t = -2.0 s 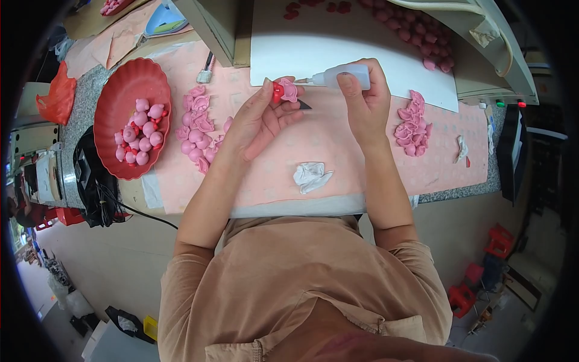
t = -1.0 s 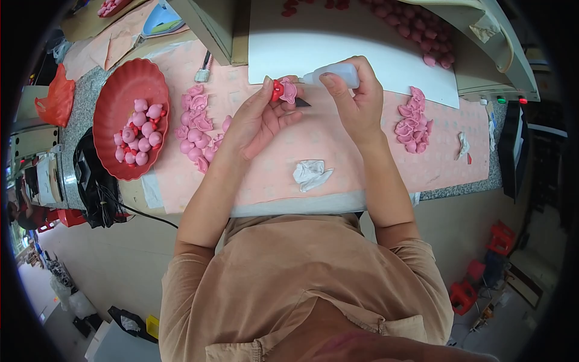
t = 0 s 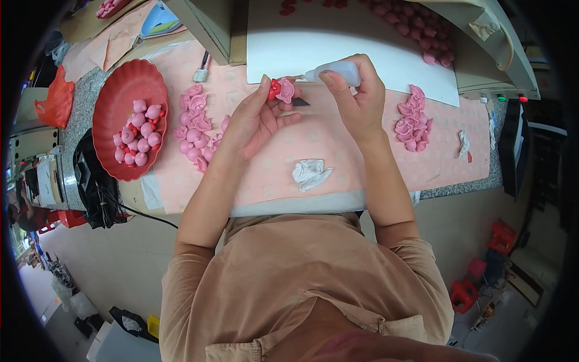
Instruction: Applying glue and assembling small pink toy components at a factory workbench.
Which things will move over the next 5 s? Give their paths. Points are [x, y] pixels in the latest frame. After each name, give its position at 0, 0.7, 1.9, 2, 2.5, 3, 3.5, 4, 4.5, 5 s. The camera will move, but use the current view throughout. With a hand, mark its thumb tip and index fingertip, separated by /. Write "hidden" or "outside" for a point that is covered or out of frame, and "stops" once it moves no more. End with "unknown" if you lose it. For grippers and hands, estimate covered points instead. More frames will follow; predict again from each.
translucent glue bottle with needle tip: [335, 74] [333, 75] [340, 72] [340, 72] [340, 72] [337, 75] [337, 73] [333, 78] [343, 70] [435, 144]
pink toy body with red feet: [281, 90] [285, 87] [286, 80] [286, 80] [284, 79] [283, 78] [282, 76] [284, 77] [283, 77] [269, 82]
right hand: [320, 74]/[334, 72] [317, 76]/[332, 73] [323, 71]/[339, 69] [321, 73]/[337, 70] [322, 72]/[337, 69] [319, 75]/[335, 73] [319, 75]/[336, 71] [318, 78]/[333, 77] [332, 69]/[340, 67] [421, 136]/[427, 133]

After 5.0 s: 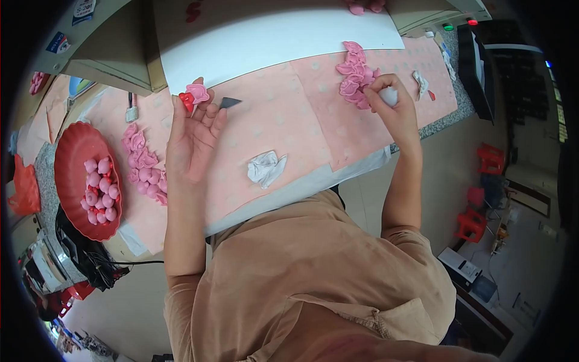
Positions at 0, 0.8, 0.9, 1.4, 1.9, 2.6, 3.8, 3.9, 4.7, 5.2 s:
translucent glue bottle with needle tip: [389, 95] [310, 97] [308, 102] [285, 96] [262, 102] [236, 89] [221, 97] [221, 96] [229, 98] [224, 93]
pink toy body with red feet: [194, 96] [207, 90] [209, 90] [223, 96] [224, 101] [196, 98] [186, 105] [187, 104] [194, 102] [182, 95]
round pink toy shell: [369, 93] [280, 109] [279, 109] [247, 91] [230, 96] [196, 96] [186, 102] [187, 102] [195, 100] [191, 93]
left hand: [174, 101]/[200, 82] [184, 96]/[210, 85] [186, 95]/[212, 87] [202, 98]/[223, 91] [209, 98]/[231, 89] [183, 113]/[182, 90] unknown
right hand: [370, 91]/[376, 86] [294, 103]/[294, 90] [290, 107]/[289, 91] [256, 102]/[249, 79] [236, 106]/[226, 86] [203, 106]/[195, 80] [202, 99]/[199, 87] [201, 99]/[198, 88] [195, 114]/[190, 91] [195, 98]/[191, 80]

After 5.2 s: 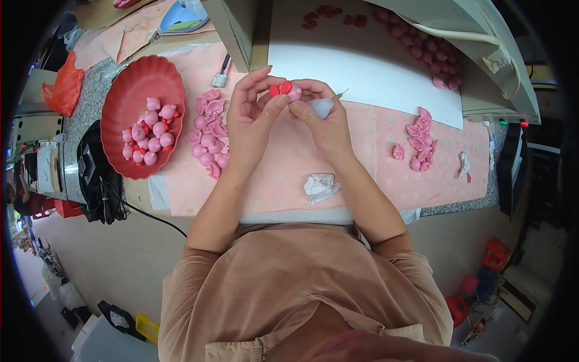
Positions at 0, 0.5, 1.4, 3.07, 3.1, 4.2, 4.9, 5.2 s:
translucent glue bottle with needle tip: [320, 108] [324, 110] [320, 109] [329, 110] [328, 110] [331, 96] [388, 140] [396, 131]
pink toy body with red feet: [285, 91] [294, 96] [296, 92] [291, 88] [291, 89] [295, 94] [151, 113] hidden
round pink toy shell: [293, 93] [297, 100] [290, 96] [296, 92] [295, 93] [294, 98] [150, 117] hidden
left hand: [285, 98]/[271, 73] [292, 105]/[284, 89] [292, 105]/[287, 85] [281, 95]/[290, 73] [281, 95]/[289, 72] [288, 99]/[291, 83] [168, 101]/[152, 88] [289, 61]/[290, 49]
right hand: [296, 100]/[295, 81] [300, 105]/[297, 87] [305, 99]/[294, 83] [299, 102]/[302, 83] [299, 101]/[302, 83] [309, 95]/[303, 91] [368, 136]/[368, 131] [377, 120]/[379, 110]

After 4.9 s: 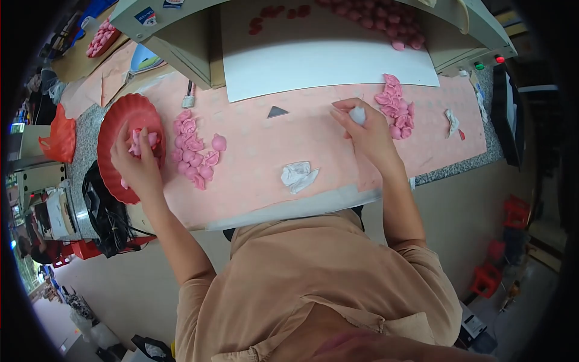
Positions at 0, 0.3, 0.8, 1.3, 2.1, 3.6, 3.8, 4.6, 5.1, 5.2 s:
translucent glue bottle with needle tip: [357, 115] [362, 103] [259, 30] [304, 57] [299, 98] [302, 97] [304, 93] [302, 93] [299, 99] [303, 97]
pink toy body shell: [219, 143] [219, 143] [224, 142] [256, 110] [267, 100] [268, 92] [269, 91] [272, 95] [275, 92] [262, 82]
red toy feet piece: hidden hidden hidden [279, 59] [287, 93] [278, 93] [281, 89] [280, 91] [281, 91] [273, 87]
left hand: [148, 129]/[133, 120] [241, 67]/[240, 56] [224, 150]/[221, 134] [260, 125]/[258, 106] [280, 88]/[281, 94] [266, 96]/[268, 80] [264, 93]/[266, 86] [270, 98]/[266, 105] [276, 101]/[270, 75] [264, 92]/[260, 70]
right hand: [335, 116]/[336, 112] [339, 97]/[340, 88] [267, 35]/[253, 27] [284, 61]/[281, 53] [282, 100]/[273, 79] [280, 100]/[278, 88] [280, 95]/[276, 86] [280, 97]/[273, 98] [287, 87]/[276, 89] [288, 89]/[280, 89]

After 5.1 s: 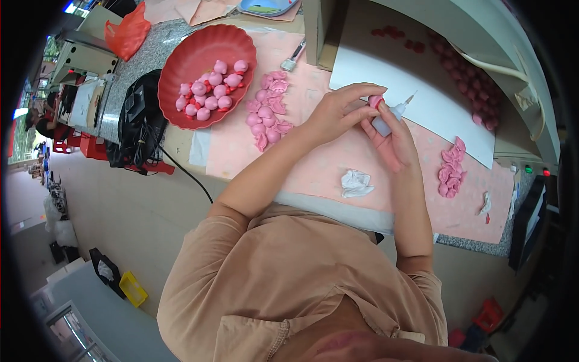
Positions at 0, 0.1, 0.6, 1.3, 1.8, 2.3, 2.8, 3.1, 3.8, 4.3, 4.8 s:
translucent glue bottle with needle tip: [389, 119] [394, 119] [411, 108] [415, 114] [412, 114] [414, 115] [416, 115] [415, 116] [415, 116] [420, 115] [421, 116]
pink toy body shell: [375, 101] [369, 87] [366, 93] [370, 109] [371, 111] [371, 111] [371, 109] [371, 109] [373, 100] stops
red toy feet piece: [380, 104] [376, 97] [360, 94] [362, 104] [363, 105] [364, 105] [364, 105] [363, 104] [370, 108] stops
left hand: [374, 109]/[379, 85] [368, 96]/[372, 77] [349, 79]/[366, 85] [357, 92]/[373, 105] [358, 93]/[376, 107] [358, 93]/[376, 109] [358, 92]/[376, 108] [358, 92]/[374, 107] [364, 101]/[374, 92] [366, 108]/[373, 90] [365, 105]/[371, 88]
right hand: [386, 103]/[373, 99] [387, 105]/[376, 101] [405, 112]/[411, 108] [405, 112]/[415, 111] [403, 111]/[412, 112] [403, 110]/[414, 110] [406, 110]/[416, 110] [403, 111]/[414, 112] [404, 111]/[415, 112] [410, 110]/[419, 111] [410, 111]/[421, 111]

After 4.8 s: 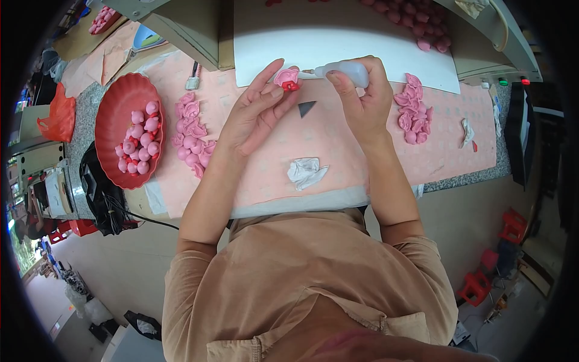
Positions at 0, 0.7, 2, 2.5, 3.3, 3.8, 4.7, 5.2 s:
translucent glue bottle with needle tip: [344, 74] [339, 79] [414, 89] [404, 130] [369, 126] [337, 104] [300, 89] [299, 88]
pink toy body shell: [287, 77] [284, 73] [282, 73] [277, 71] [296, 82] [299, 90] [268, 82] [265, 83]
red toy feet piece: [289, 86] [288, 83] [279, 83] [270, 80] [287, 87] [293, 93] hidden hidden
round pink toy shell: [410, 138] [410, 138] hidden [387, 122] [341, 113] [302, 92] [261, 79] [261, 80]
left hand: [279, 89]/[283, 65] [275, 86]/[278, 62] [264, 79]/[281, 64] [254, 76]/[274, 62] [274, 80]/[294, 73] [284, 85]/[305, 80] [254, 88]/[258, 69] [250, 91]/[253, 73]
right hand: [326, 75]/[343, 68] [320, 81]/[337, 73] [404, 88]/[419, 84] [385, 130]/[387, 119] [342, 122]/[342, 102] [309, 104]/[305, 80] [280, 80]/[274, 63] [282, 85]/[279, 69]

